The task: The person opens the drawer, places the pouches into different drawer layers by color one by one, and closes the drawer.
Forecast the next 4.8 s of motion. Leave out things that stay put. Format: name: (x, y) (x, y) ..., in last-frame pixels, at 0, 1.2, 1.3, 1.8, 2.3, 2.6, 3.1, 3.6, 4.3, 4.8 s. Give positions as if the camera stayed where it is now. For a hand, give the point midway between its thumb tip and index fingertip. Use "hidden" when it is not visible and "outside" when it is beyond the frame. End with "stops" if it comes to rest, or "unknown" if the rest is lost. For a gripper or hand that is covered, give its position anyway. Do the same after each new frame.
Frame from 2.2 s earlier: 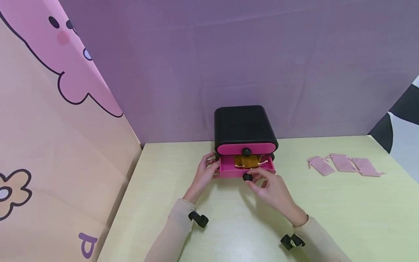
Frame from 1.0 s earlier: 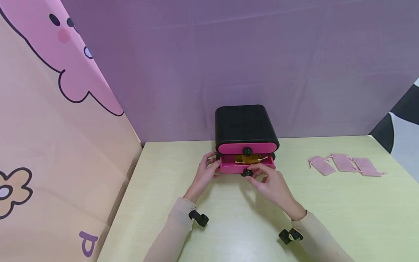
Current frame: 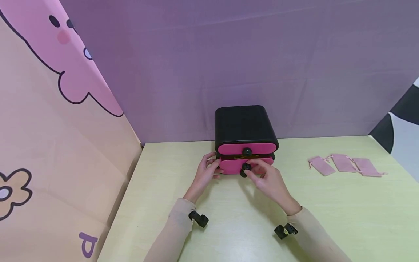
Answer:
pink drawer with black knob: (240, 172) (240, 172) (240, 172) (244, 170) (244, 171) (243, 172) (244, 174) (244, 176) (245, 179) (245, 180)
left hand: (225, 155) (226, 158) (226, 159) (226, 162) stops
right hand: (253, 167) (254, 169) (252, 171) (250, 173) (250, 174) (250, 177) (250, 181) (250, 186) (251, 194) (252, 195)

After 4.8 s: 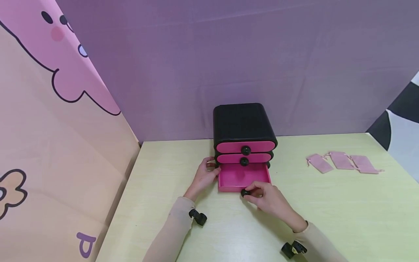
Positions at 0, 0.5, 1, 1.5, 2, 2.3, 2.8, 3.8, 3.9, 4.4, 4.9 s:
right hand: (251, 193) (251, 194) (252, 193) (263, 186) (275, 177) (282, 174) (298, 167) (322, 165) (322, 165) stops

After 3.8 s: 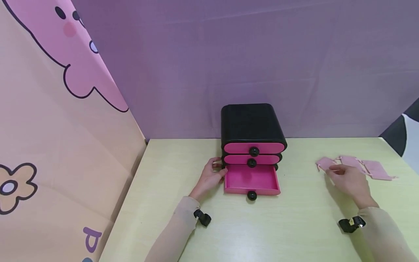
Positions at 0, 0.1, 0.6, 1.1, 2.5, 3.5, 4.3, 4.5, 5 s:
pink drawstring pouch: (328, 164) (328, 164) (328, 166) (328, 167) (319, 170) (302, 173) (286, 175) (280, 175) (270, 177)
right hand: (332, 169) (332, 169) (333, 170) (335, 171) (325, 174) (310, 177) (294, 180) (290, 180) (280, 182)

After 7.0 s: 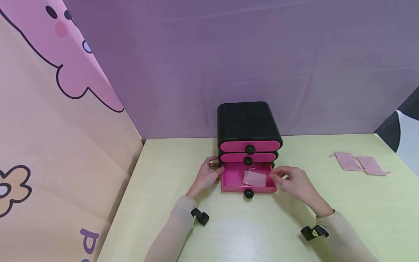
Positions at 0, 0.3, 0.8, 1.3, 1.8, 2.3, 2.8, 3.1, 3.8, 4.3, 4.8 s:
pink drawstring pouch: (348, 162) (348, 162) (348, 162) (348, 162) (348, 162) (348, 162) (348, 162) (346, 160) (343, 162) (339, 163) (337, 164)
right hand: (276, 175) (282, 175) (295, 173) (307, 168) (321, 167) (334, 167) (344, 165) (347, 165) (345, 168) stops

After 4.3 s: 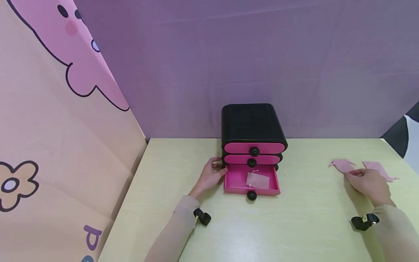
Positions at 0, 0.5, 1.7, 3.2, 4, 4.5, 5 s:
pink drawstring pouch: (344, 167) (343, 168) (333, 168) (311, 172) (300, 174) (289, 174) (279, 174)
right hand: (351, 174) (351, 174) (346, 172) (325, 174) (313, 175) (302, 175) (292, 176)

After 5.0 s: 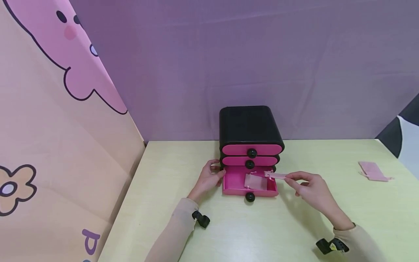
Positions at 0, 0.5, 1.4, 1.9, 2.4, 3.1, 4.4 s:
pink drawstring pouch: (276, 175) (265, 176) (257, 178) stops
right hand: (289, 177) (280, 177) (273, 180) (273, 182) (283, 179) (305, 173) (331, 173)

